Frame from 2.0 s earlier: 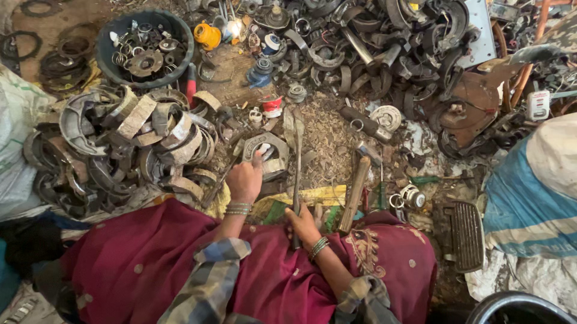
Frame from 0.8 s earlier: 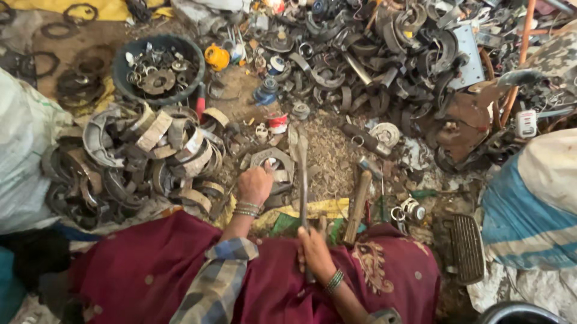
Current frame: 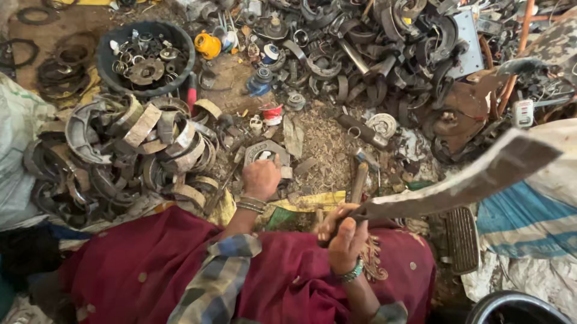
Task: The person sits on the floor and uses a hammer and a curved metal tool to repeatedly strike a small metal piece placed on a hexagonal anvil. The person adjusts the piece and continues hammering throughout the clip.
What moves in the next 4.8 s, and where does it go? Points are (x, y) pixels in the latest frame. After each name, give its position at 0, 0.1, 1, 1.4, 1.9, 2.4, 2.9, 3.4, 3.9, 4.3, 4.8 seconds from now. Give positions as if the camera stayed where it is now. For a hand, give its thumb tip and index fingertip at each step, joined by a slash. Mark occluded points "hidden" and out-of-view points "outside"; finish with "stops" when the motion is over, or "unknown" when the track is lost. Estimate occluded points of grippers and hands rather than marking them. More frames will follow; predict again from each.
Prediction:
curved metal blade tool: (442, 193) (431, 189) (369, 165) (311, 180) (294, 185) (295, 188) (290, 179) (289, 175) (357, 183) (438, 191) (392, 166)
right hand: (340, 219)/(332, 217) (309, 215)/(305, 220) (327, 214)/(318, 215) (308, 212)/(307, 228) (295, 218)/(294, 229) (296, 216)/(295, 227) (293, 216)/(291, 221) (294, 209)/(297, 219) (311, 208)/(303, 213) (339, 211)/(330, 211) (336, 213)/(326, 220)

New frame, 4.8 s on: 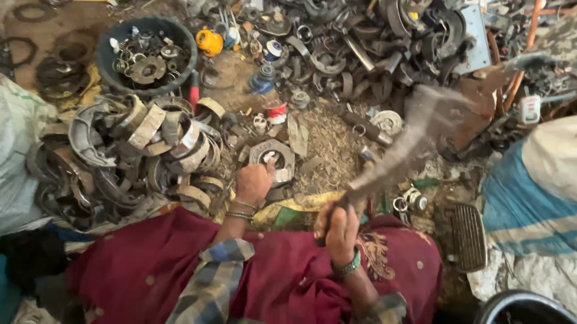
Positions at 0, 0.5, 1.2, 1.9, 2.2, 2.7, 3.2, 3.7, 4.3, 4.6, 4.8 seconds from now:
curved metal blade tool: (392, 162) (385, 169) (293, 193) (290, 180) (379, 188) (392, 182) (383, 171) (368, 179) (352, 180) (309, 175) (320, 192)
brake shoe with pale lining: (281, 176) (281, 176) (279, 174) (277, 179) (277, 175) (278, 175) (275, 174) (274, 174) (269, 176) stops
left hand: (271, 159)/(260, 175) (273, 161)/(260, 178) (270, 160)/(259, 177) (269, 161)/(257, 178) (269, 160)/(257, 178) (268, 160)/(257, 176) (264, 159)/(252, 178) (264, 161)/(253, 178) (256, 166)/(247, 183) (251, 169)/(245, 185) (248, 171)/(241, 177)
right hand: (337, 210)/(327, 217) (332, 214)/(322, 215) (303, 211)/(298, 216) (295, 213)/(294, 222) (318, 215)/(310, 219) (322, 209)/(312, 216) (330, 212)/(320, 215) (320, 220)/(313, 217) (314, 209)/(309, 214) (308, 205)/(304, 221) (318, 195)/(313, 210)

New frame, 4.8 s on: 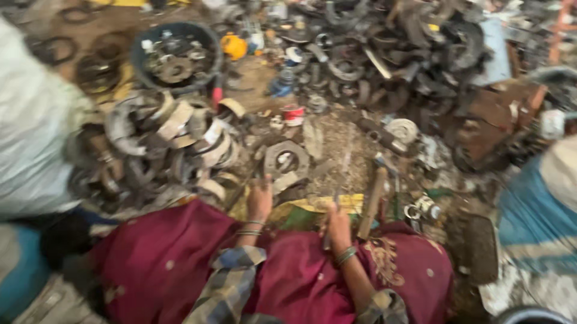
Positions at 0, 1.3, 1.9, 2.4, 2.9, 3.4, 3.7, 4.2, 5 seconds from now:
curved metal blade tool: (335, 200) (336, 185) stops
brake shoe with pale lining: (283, 183) (215, 177) stops
dark curved brake shoe piece: hidden hidden hidden (354, 73) (354, 73) (354, 73) (354, 73) (359, 73) (335, 141)
left hand: (266, 176)/(259, 182) (208, 191)/(202, 175) (288, 207)/(286, 195) (281, 197)/(277, 187) (279, 196)/(277, 187) (278, 194)/(276, 186) (276, 189)/(274, 183) (277, 192)/(276, 187) (279, 196)/(278, 191)
right hand: (333, 203)/(328, 217) (312, 215)/(313, 210) (315, 219)/(319, 212) (315, 216)/(320, 212) (314, 210)/(318, 206) (340, 122)/(348, 103) (345, 96)/(356, 71) (343, 93)/(352, 72) (339, 95)/(333, 86)

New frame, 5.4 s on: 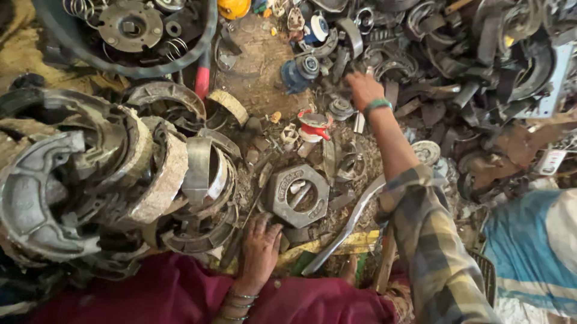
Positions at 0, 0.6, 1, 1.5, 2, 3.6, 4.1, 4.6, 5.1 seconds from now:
flat shiny metal strip: (360, 121) (360, 121) (368, 98) (407, 234) outside outside hidden hidden hidden
left hand: (280, 234)/(278, 226) (280, 237)/(279, 224) (281, 234)/(280, 222) (282, 228)/(282, 216) (268, 227)/(266, 213) unknown
right hand: (354, 91)/(348, 79) (373, 124)/(377, 117) (371, 116)/(367, 115) (408, 231)/(400, 223) (504, 309)/(497, 301) (418, 290)/(411, 278) outside (322, 261)/(318, 255) (343, 249)/(344, 242)

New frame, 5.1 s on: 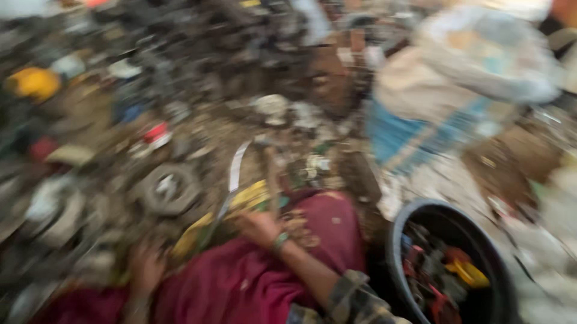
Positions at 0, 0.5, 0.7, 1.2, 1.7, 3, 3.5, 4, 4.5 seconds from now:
wooden-handled hammer: (273, 176) (273, 176) (273, 176) (273, 176) (269, 172) (257, 169) (268, 175) (264, 169) (205, 202)
dark curved brake shoe piece: (197, 151) (197, 151) (197, 151) (197, 151) (197, 151) (217, 142) (171, 198) stops
left hand: (169, 247)/(163, 234) (174, 251)/(170, 242) (175, 249)/(168, 241) (176, 250)/(167, 240) (228, 236)/(213, 223) (226, 150)/(214, 147) (188, 216)/(176, 206) (192, 208)/(185, 198) (192, 212)/(190, 200)
right hand: (239, 223)/(238, 217) (219, 215)/(222, 207) (216, 222)/(224, 210) (228, 205)/(234, 194) (257, 192)/(263, 184) (265, 168)/(259, 170) (273, 161)/(264, 168) (258, 177)/(261, 180) (211, 217)/(219, 197)

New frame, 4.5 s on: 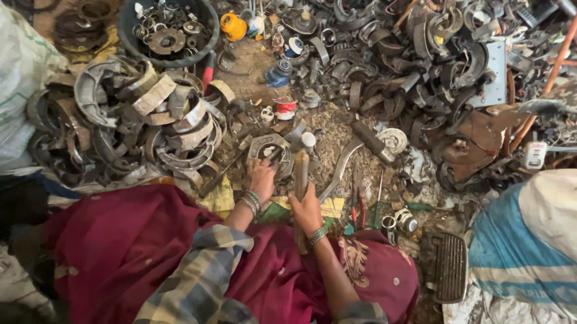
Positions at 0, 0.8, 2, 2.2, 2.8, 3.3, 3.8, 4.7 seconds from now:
wooden-handled hammer: (301, 180) (301, 175) (448, 147) (309, 171) (435, 134) (348, 167) (303, 187) (330, 186)
right hand: (289, 194)/(305, 182) (288, 193)/(299, 190) (365, 160)/(383, 154) (300, 185)/(310, 177) (361, 158)/(375, 152) (326, 184)/(330, 188) (294, 203)/(304, 200) (317, 203)/(328, 202)

